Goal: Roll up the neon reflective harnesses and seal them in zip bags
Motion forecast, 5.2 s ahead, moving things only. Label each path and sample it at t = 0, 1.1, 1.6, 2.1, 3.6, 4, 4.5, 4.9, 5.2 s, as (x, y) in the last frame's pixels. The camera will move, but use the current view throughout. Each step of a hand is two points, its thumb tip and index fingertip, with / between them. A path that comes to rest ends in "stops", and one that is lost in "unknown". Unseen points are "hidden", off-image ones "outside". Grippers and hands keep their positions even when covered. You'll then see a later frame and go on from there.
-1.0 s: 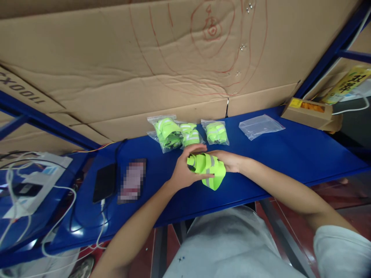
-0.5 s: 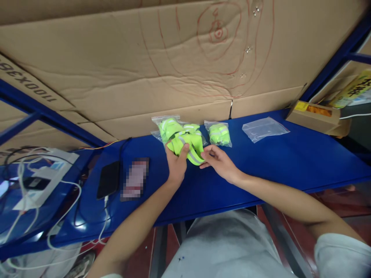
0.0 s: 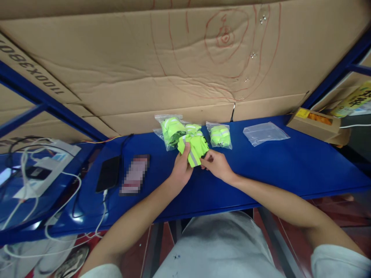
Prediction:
neon reflective harness: (194, 149) (200, 160) (202, 158) (201, 158) (197, 155) (195, 155) (192, 149) stops
clear zip bag: (265, 134) (265, 134) (265, 134) (265, 134) (219, 133) (216, 130) (203, 126) (199, 130) (199, 127)
left hand: (190, 142)/(194, 145) (199, 148)/(197, 153) (206, 162)/(196, 137) (205, 155)/(200, 146) (198, 152)/(196, 144) (198, 151)/(195, 143) (191, 144)/(188, 140) stops
right hand: (197, 161)/(204, 161) (207, 165)/(196, 160) (203, 152)/(205, 153) (233, 127)/(234, 133) (214, 145)/(213, 144) (208, 154)/(204, 154) (209, 155)/(208, 156) (206, 155)/(205, 156) (204, 155)/(206, 153)

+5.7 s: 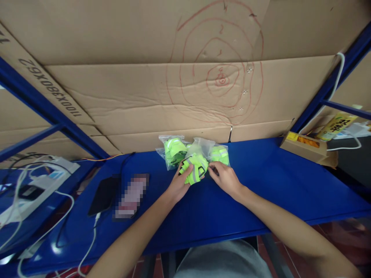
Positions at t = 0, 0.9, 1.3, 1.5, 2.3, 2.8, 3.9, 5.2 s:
neon reflective harness: (195, 168) (194, 168) (196, 169) (194, 168) (199, 167) (200, 166) (200, 171) (204, 176)
clear zip bag: (201, 149) (200, 147) (209, 148) (209, 150) (212, 151) (216, 149) (197, 152) (204, 175)
left hand: (194, 165)/(191, 159) (192, 163)/(187, 159) (195, 165)/(190, 159) (191, 164)/(187, 160) (203, 171)/(191, 161) (203, 172)/(192, 159) (200, 179)/(200, 166) (208, 189)/(203, 165)
right hand: (210, 169)/(209, 168) (207, 173)/(208, 171) (210, 175)/(211, 178) (207, 178)/(206, 182) (205, 173)/(206, 174) (207, 175)/(206, 178) (204, 179)/(199, 167) (207, 182)/(207, 171)

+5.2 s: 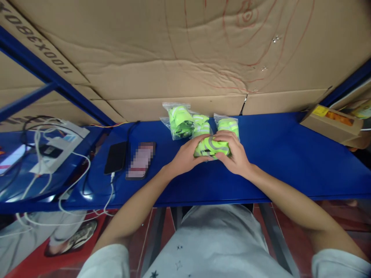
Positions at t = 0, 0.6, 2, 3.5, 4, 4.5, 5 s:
neon reflective harness: (211, 148) (207, 152) (208, 159) (209, 158) (212, 161) (213, 164) (216, 171)
clear zip bag: (211, 146) (207, 151) (208, 156) (209, 156) (212, 158) (213, 161) (215, 167)
left hand: (214, 160)/(210, 136) (212, 158)/(210, 139) (200, 141)/(208, 136) (196, 132)/(204, 134) (208, 146)/(207, 134) (209, 149)/(211, 137) (215, 156)/(216, 141)
right hand: (214, 153)/(214, 142) (209, 160)/(201, 149) (218, 144)/(218, 143) (222, 138)/(226, 142) (222, 140)/(224, 142) (221, 144)/(222, 145) (221, 150)/(222, 149)

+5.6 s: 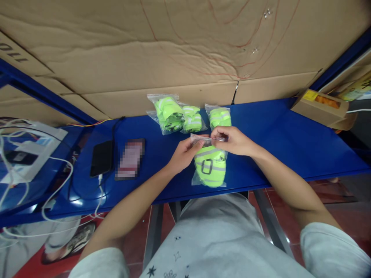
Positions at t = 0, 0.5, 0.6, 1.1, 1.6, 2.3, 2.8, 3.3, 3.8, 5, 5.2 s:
neon reflective harness: (210, 166) (214, 170) (214, 171) (217, 177) (219, 182) (207, 169) (206, 167) (206, 166) (206, 166) (204, 168) (205, 170)
clear zip bag: (209, 162) (213, 167) (213, 168) (216, 174) (218, 179) (206, 166) (205, 163) (205, 163) (205, 163) (203, 167) (203, 169)
left hand: (205, 142)/(208, 138) (209, 149)/(213, 140) (207, 148)/(213, 142) (215, 161)/(215, 135) (217, 165)/(220, 146) (209, 150)/(211, 145) (206, 141)/(209, 143) (204, 140)/(206, 145) (204, 140)/(204, 147) (205, 145)/(208, 145) (206, 146)/(209, 147)
right hand: (213, 144)/(213, 143) (212, 146)/(213, 146) (213, 146)/(213, 146) (209, 151)/(214, 151) (207, 155)/(209, 156) (209, 139)/(206, 138) (210, 136)/(209, 138) (206, 142)/(204, 140) (207, 141)/(202, 142) (207, 145)/(206, 144) (209, 148)/(209, 146)

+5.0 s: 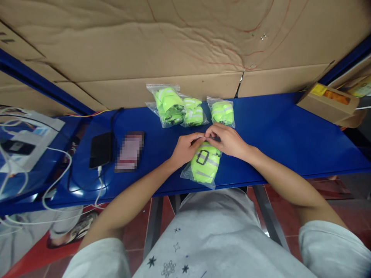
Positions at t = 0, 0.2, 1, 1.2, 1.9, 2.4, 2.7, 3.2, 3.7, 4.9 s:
neon reflective harness: (205, 162) (205, 165) (207, 164) (205, 165) (201, 162) (204, 157) (250, 97) (252, 109) (260, 105) (260, 105)
clear zip bag: (203, 161) (204, 164) (205, 162) (204, 163) (200, 160) (202, 155) (250, 96) (252, 108) (261, 104) (261, 104)
neon reflective harness: (223, 113) (223, 113) (223, 113) (223, 113) (223, 113) (223, 113) (223, 113) (223, 113) (218, 120) (213, 129)
clear zip bag: (221, 111) (221, 111) (221, 111) (221, 111) (221, 111) (221, 111) (221, 111) (221, 111) (217, 118) (211, 130)
left hand: (206, 139)/(209, 139) (207, 140)/(210, 141) (207, 136)/(208, 141) (206, 135)/(209, 139) (201, 129)/(204, 135) (196, 125)/(197, 128) (193, 125)/(192, 121) (199, 129)/(199, 129) (193, 123)/(198, 127) (205, 137)/(202, 141)
right hand: (209, 139)/(207, 138) (211, 142)/(211, 141) (208, 137)/(207, 137) (207, 140)/(211, 140) (207, 140)/(210, 137) (207, 134)/(209, 134) (269, 81)/(265, 90) (252, 94)/(251, 95) (226, 122)/(219, 120) (226, 116)/(219, 115)

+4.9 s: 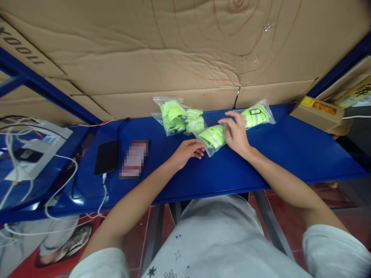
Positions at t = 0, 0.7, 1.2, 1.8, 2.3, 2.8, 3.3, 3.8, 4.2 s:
neon reflective harness: (214, 137) (215, 132) (212, 131) (213, 137) (208, 137) (228, 116) (234, 120) (217, 144) (209, 146)
clear zip bag: (212, 138) (214, 135) (211, 132) (216, 135) (209, 137) (197, 127) (217, 106) (216, 118) (216, 118)
left hand: (206, 145)/(204, 148) (207, 139)/(202, 147) (202, 142)/(201, 148) (210, 149)/(201, 132) (205, 143)/(199, 133) (193, 129)/(189, 131) (210, 122)/(209, 97) (221, 151)/(214, 129) (202, 133)/(204, 135)
right hand: (226, 125)/(219, 124) (206, 144)/(209, 147) (224, 127)/(226, 130) (228, 116)/(229, 120) (214, 145)/(213, 138) (237, 117)/(235, 116) (247, 112)/(242, 116) (222, 138)/(217, 138) (221, 149)/(216, 139)

